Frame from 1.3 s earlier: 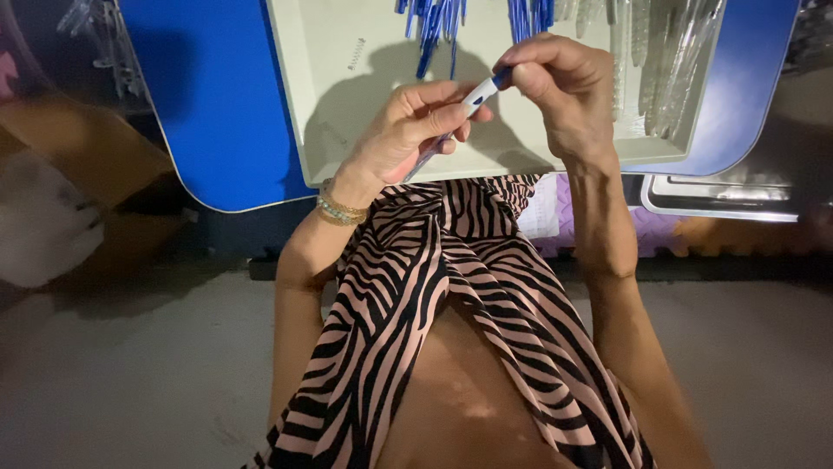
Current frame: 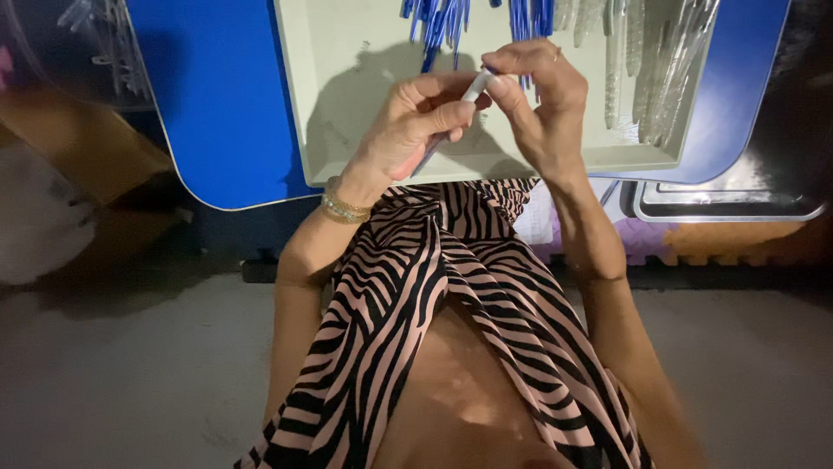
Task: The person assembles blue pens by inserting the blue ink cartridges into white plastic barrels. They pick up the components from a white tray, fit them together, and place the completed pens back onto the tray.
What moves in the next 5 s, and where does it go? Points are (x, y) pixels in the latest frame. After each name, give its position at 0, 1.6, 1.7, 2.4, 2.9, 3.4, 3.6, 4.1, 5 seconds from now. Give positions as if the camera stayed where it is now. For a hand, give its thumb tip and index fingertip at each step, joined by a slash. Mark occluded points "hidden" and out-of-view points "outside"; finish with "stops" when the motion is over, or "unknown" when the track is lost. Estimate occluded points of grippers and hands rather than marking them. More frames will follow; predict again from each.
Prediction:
blue ink cartridge: hidden hidden hidden hidden hidden hidden (470, 51) (452, 90) (419, 79)
right hand: (491, 79)/(492, 64) (551, 38)/(551, 15) (556, 50)/(558, 34) (574, 37)/outside (558, 104)/(563, 88) (448, 77)/(467, 41) (501, 91)/(498, 66) (482, 122)/(473, 107) (476, 119)/(480, 121)

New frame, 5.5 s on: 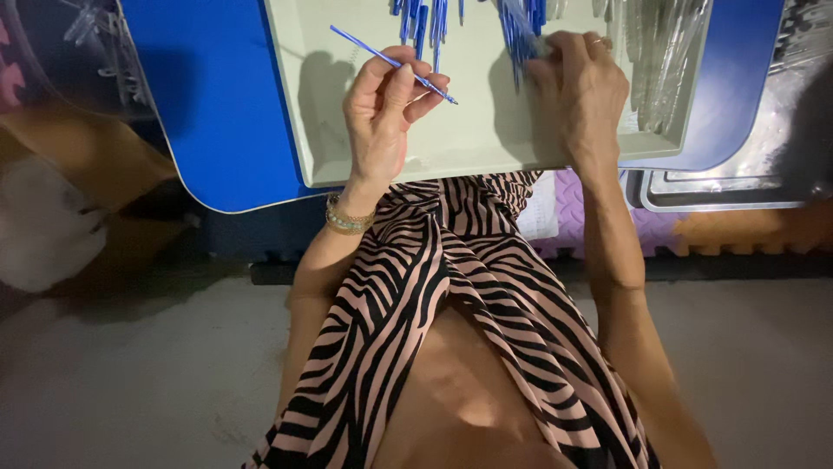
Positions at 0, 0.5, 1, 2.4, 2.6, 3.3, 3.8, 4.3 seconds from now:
blue ink cartridge: (393, 64) (334, 24) (371, 45) hidden hidden hidden hidden hidden
clear pen barrel with white top: (526, 29) (479, 89) (447, 90) (442, 97) (443, 101) (445, 108) (445, 114) (448, 131)
short blue pen plunger: hidden hidden hidden (507, 19) (504, 30) (520, 24) (486, 84) (489, 109)
small metal spring: (449, 99) (409, 60) hidden hidden hidden hidden hidden hidden
left hand: (408, 74)/(416, 56) (350, 36)/(354, 12) (390, 62)/(396, 36) (454, 86)/(451, 28) (456, 89)/(457, 33) (460, 98)/(468, 46) (461, 107)/(482, 70) (461, 127)/(488, 101)
right hand: (532, 63)/(551, 43) (515, 107)/(518, 94) (484, 123)/(487, 103) (489, 58)/(494, 26) (489, 65)/outside (525, 33)/(509, 10) (498, 81)/(495, 70) (502, 107)/(482, 95)

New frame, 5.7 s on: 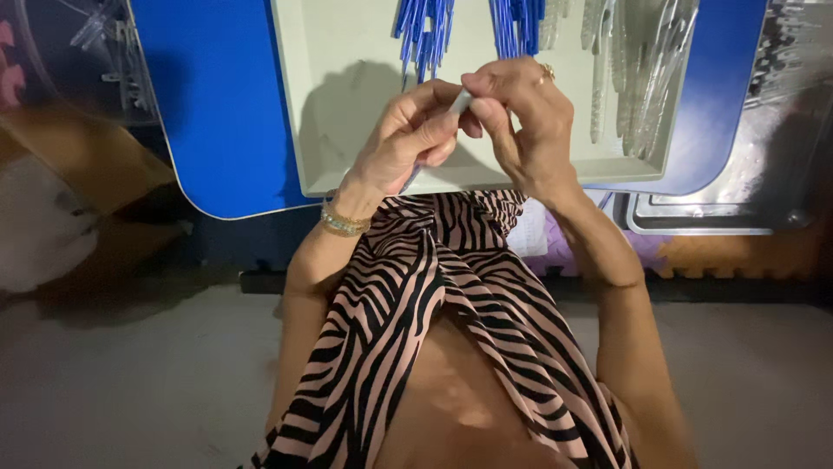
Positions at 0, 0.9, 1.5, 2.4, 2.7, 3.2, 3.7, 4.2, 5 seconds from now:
clear pen barrel with white top: (436, 135) (445, 146) (425, 142) (141, 99) hidden hidden hidden hidden hidden
short blue pen plunger: (469, 89) (486, 107) (455, 89) hidden hidden hidden hidden hidden hidden
blue ink cartridge: hidden hidden hidden hidden (505, 44) (451, 84) (326, 71) (248, 76) (314, 73)
blue ink cartridge: hidden hidden hidden hidden hidden (460, 64) (423, 77) stops
small metal spring: (346, 81) (346, 81) (346, 81) (346, 81) (346, 81) hidden hidden hidden (400, 94)
left hand: (455, 118)/(474, 107) (456, 138)/(472, 150) (429, 127)/(450, 116) (110, 89)/(71, 66) (59, 54)/(25, 47) (416, 98)/(413, 58) (323, 68)/(327, 49) (246, 72)/(239, 53) (307, 73)/(307, 46)
right hand: (480, 99)/(470, 85) (488, 110)/(493, 106) (471, 112)/(460, 82) (508, 84)/(522, 68) (529, 86)/(531, 77) (489, 118)/(484, 105) (541, 44)/(552, 18) (370, 56)/(383, 55) (417, 94)/(416, 94)

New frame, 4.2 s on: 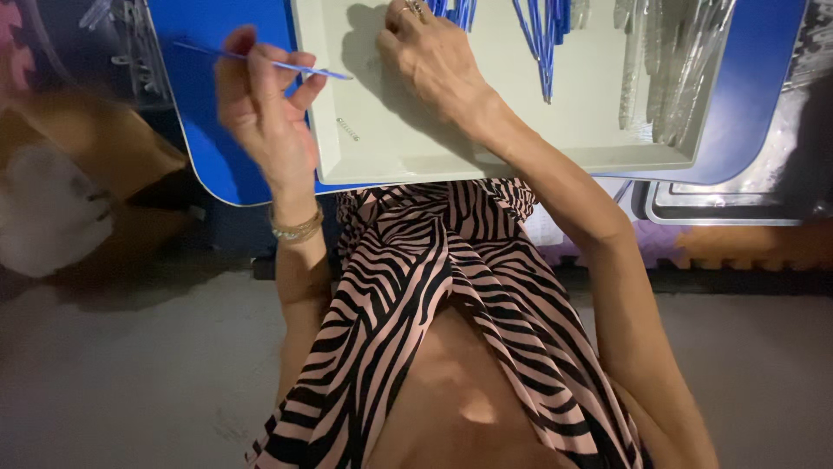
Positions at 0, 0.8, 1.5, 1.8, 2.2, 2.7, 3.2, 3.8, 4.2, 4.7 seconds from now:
blue ink cartridge: (264, 61) (333, 58) (342, 63) (362, 66) (356, 62) (359, 62) (356, 68) (379, 73) (359, 40) (365, 37)
small metal spring: hidden (423, 80) (427, 86) (420, 89) (441, 90) (445, 93) (443, 98) hidden hidden hidden
left hand: (262, 57)/(255, 37) (326, 58)/(326, 29) (338, 62)/(339, 32) (365, 68)/(371, 41) (351, 63)/(352, 26) (355, 65)/(355, 27) (355, 69)/(359, 37) (382, 74)/(387, 46) (360, 44)/(358, 8) (350, 33)/(352, 5)
right hand: (387, 39)/(401, 39) (439, 80)/(438, 80) (442, 87)/(442, 86) (437, 93)/(437, 94) (458, 96)/(458, 99) (458, 96)/(458, 98) (450, 107)/(456, 103) (514, 66)/(492, 50) (589, 26)/(584, 20) (509, 106)/(506, 86)

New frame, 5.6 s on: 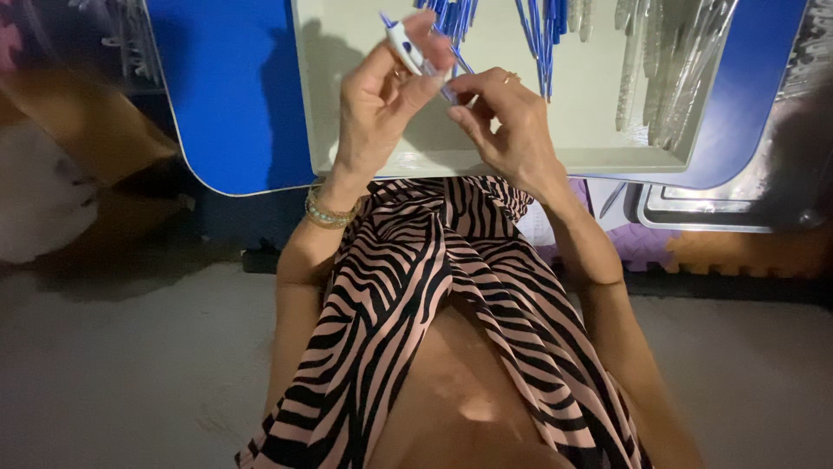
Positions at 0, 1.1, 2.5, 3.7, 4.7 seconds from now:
clear pen barrel with white top: (429, 73) (439, 63) (472, 67) (479, 95) (469, 99)
short blue pen plunger: hidden (485, 93) (534, 33) (553, 36) (512, 47)
left hand: (432, 73)/(428, 20) (467, 73)/(472, 52) (482, 67)/(500, 24) (488, 95)/(512, 57) (483, 87)/(509, 52)
right hand: (452, 107)/(451, 91) (497, 101)/(492, 89) (544, 35)/(541, 23) (555, 28)/(567, 9) (530, 59)/(518, 40)

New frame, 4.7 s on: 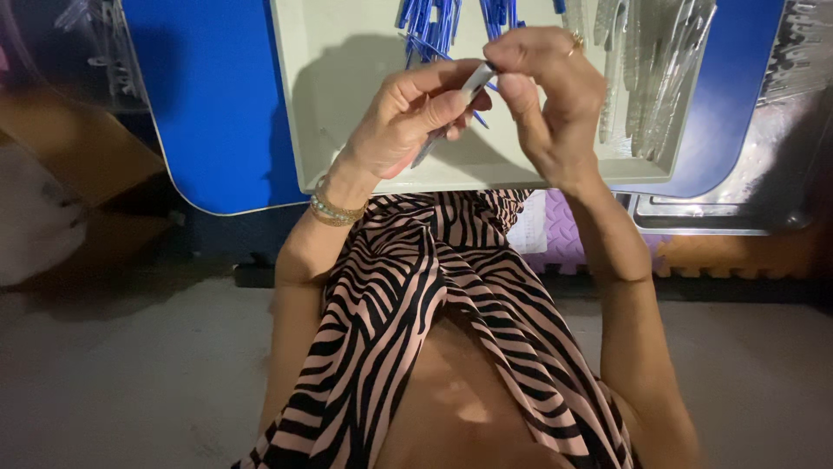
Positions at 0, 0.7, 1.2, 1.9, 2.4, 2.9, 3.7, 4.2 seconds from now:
blue ink cartridge: hidden hidden (511, 64) (458, 118) (351, 76) (293, 73) (313, 86) (330, 51)
right hand: (508, 76)/(497, 57) (582, 45)/(586, 35) (519, 66)/(528, 62) (479, 144)/(482, 128) (578, 16)/(590, 28) (541, 36)/outside outside (434, 70)/(430, 55)

